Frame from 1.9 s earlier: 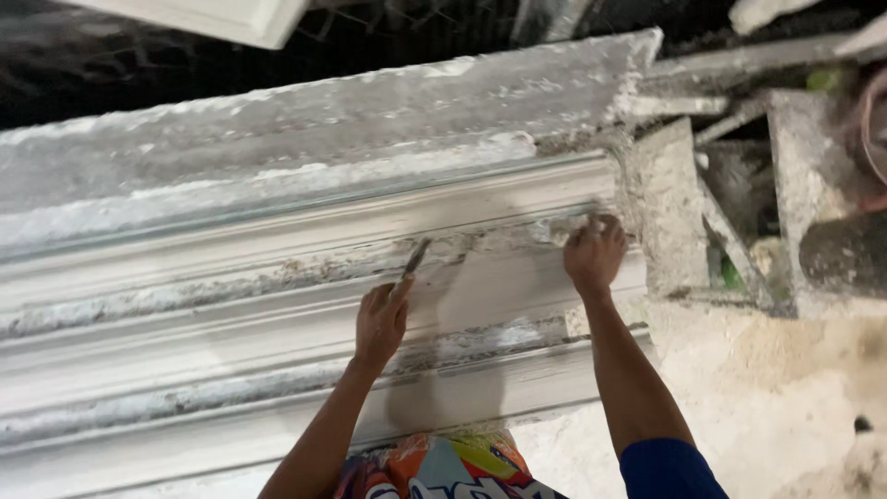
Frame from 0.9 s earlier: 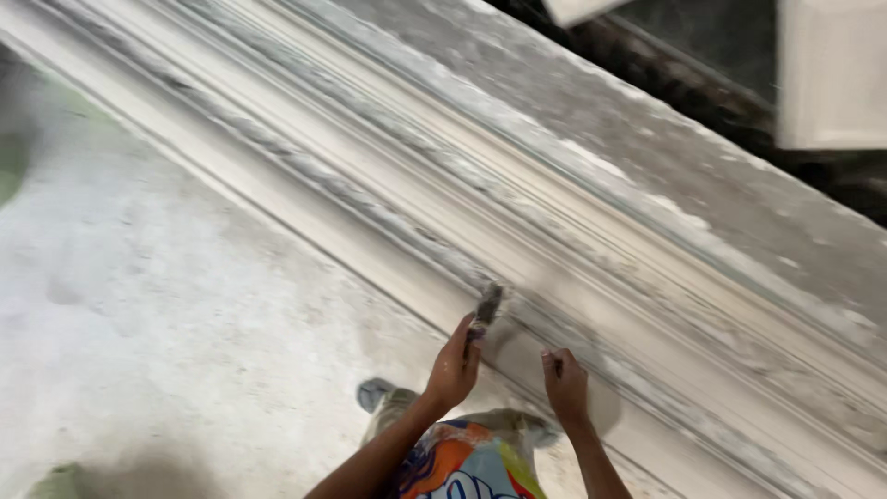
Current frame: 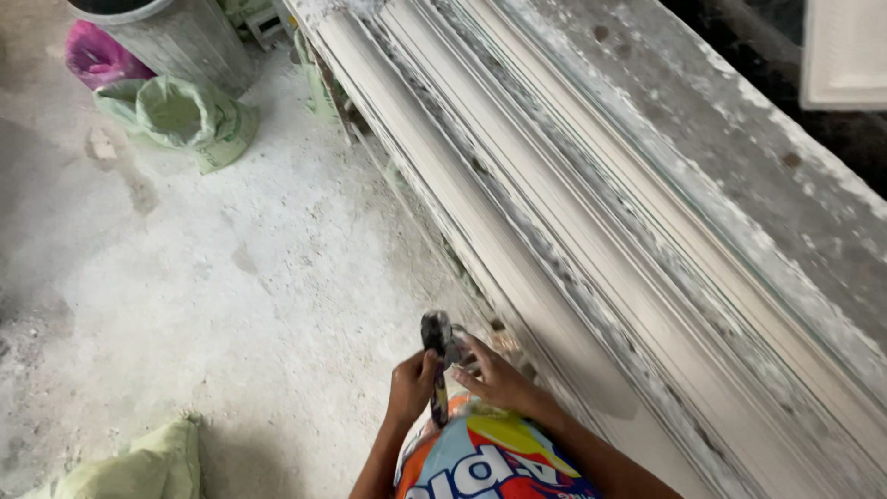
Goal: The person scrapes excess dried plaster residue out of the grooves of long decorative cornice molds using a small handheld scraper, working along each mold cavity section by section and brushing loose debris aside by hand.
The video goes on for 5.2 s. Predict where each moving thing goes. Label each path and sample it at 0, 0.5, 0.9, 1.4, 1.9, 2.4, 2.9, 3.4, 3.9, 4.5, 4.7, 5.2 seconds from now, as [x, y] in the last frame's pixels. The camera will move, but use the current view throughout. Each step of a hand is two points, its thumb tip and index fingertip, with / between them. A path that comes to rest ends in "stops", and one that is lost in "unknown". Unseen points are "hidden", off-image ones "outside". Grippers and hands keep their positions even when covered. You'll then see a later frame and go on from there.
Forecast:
small metal scraper with dark purple handle: [437, 358] [448, 190] [474, 103] [499, 122] [474, 101] [444, 66] [448, 67] [446, 74] [471, 104] [521, 162] [515, 149] [639, 284]
left hand: [431, 355]/[437, 366] [446, 189]/[443, 206] [452, 92]/[460, 68] [486, 119]/[487, 116] [460, 102]/[462, 97] [422, 68]/[434, 43] [439, 70]/[446, 65] [425, 55]/[446, 65] [450, 78]/[470, 97] [509, 143]/[518, 156] [501, 129]/[517, 143] [627, 269]/[639, 282]
right hand: [456, 376]/[458, 336] [454, 219]/[463, 198] [472, 116]/[485, 108] [499, 124]/[504, 116] [470, 96]/[474, 92] [444, 74]/[453, 75] [480, 193]/[496, 175] [533, 283]/[565, 289] [531, 275]/[562, 279] [520, 271]/[554, 275] [515, 261]/[550, 264] [523, 286]/[557, 285]

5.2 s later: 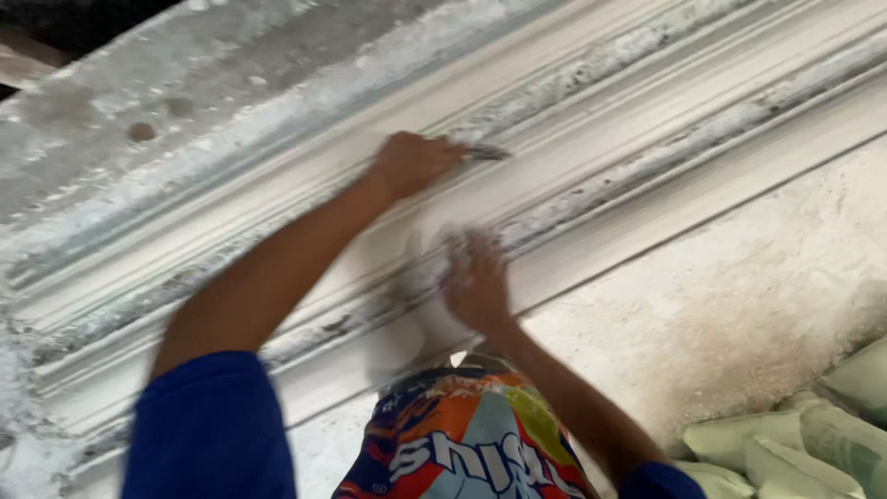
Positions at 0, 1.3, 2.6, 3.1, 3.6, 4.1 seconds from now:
small metal scraper with dark purple handle: [474, 151] outside outside outside outside outside
left hand: [455, 162]/[470, 149] [784, 3]/outside outside outside outside outside
right hand: [452, 273]/[457, 238] [664, 201]/[672, 169] outside outside outside outside

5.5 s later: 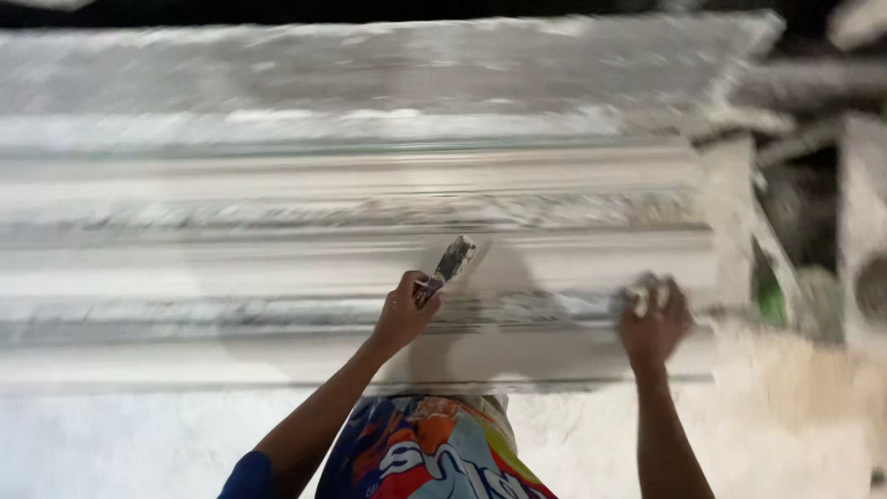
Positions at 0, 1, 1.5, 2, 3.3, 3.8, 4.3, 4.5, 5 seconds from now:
small metal scraper with dark purple handle: [443, 270] [93, 477] outside outside outside outside outside outside outside
left hand: [439, 294]/[427, 279] [117, 484]/[105, 482] outside outside outside outside outside outside outside
right hand: [632, 297]/[648, 280] [147, 359]/[154, 350] outside outside outside outside outside outside outside/[10, 322]

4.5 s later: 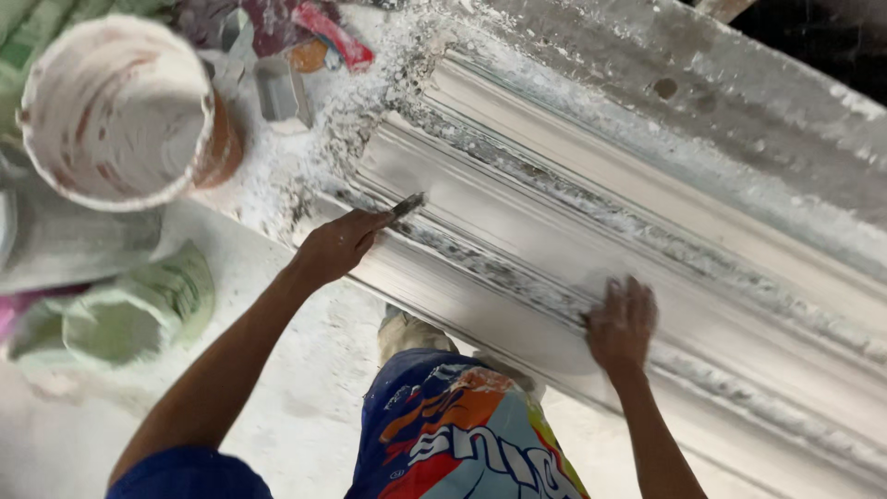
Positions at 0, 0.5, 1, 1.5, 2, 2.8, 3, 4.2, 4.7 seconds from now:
small metal scraper with dark purple handle: [398, 212] [416, 207] [420, 214] [415, 210] [457, 233] [522, 267] [586, 301] [610, 312] [662, 344]
left hand: [374, 239]/[385, 219] [365, 218]/[390, 210] [376, 221]/[400, 216] [379, 223]/[406, 216] [425, 242]/[437, 238] [488, 278]/[498, 273] [552, 304]/[554, 308] [579, 321]/[592, 317] [636, 355]/[636, 353]
right hand: [599, 311]/[612, 284] [584, 350]/[612, 343] [574, 345]/[608, 340] [556, 349]/[602, 342] [553, 351]/[599, 346] [548, 347]/[594, 343] [545, 345]/[590, 344] [741, 405]/[767, 401] [743, 409]/[775, 405]

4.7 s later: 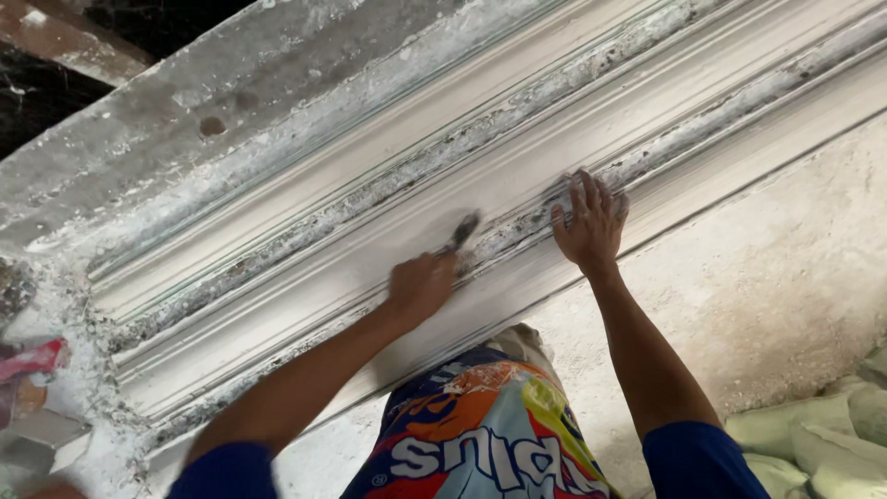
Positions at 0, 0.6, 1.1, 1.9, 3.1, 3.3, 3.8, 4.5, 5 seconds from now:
small metal scraper with dark purple handle: [459, 237] [544, 184] [563, 169] [591, 154] [780, 48] [784, 47] [824, 23] [847, 9] outside
left hand: [451, 267]/[454, 262] [526, 214]/[531, 210] [550, 201]/[554, 189] [581, 187]/[582, 176] [764, 79]/[762, 77] [768, 84]/[770, 76] [808, 59]/[815, 44] [841, 41]/[845, 33] [879, 23]/[880, 11]
right hand: [556, 206]/[572, 175] [559, 206]/[583, 170] [710, 120]/[722, 93] [700, 126]/[711, 95] [836, 61]/[861, 24] outside [883, 52]/outside outside outside

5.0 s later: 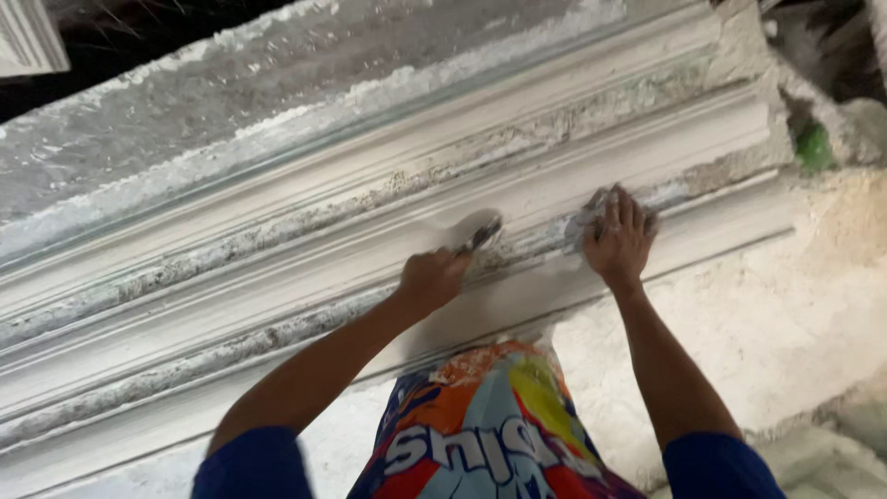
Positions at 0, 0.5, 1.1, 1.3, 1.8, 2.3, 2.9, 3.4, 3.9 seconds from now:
small metal scraper with dark purple handle: [480, 237] [521, 230] [550, 221] [533, 227] [556, 217] [576, 210] [656, 182] [697, 169] [713, 157]
left hand: [456, 274]/[465, 260] [503, 260]/[508, 256] [527, 254]/[533, 247] [536, 250]/[541, 244] [536, 249]/[539, 235] [563, 239]/[568, 226] [638, 216]/[639, 217] [684, 201]/[686, 197] [713, 183]/[713, 180]
right hand: [592, 221]/[611, 190] [595, 225]/[617, 188] [592, 227]/[616, 191] [592, 228]/[614, 192] [695, 179]/[726, 148] [716, 166]/[743, 136] [724, 166]/[750, 142] [729, 173]/[746, 146] [731, 174]/[742, 147]

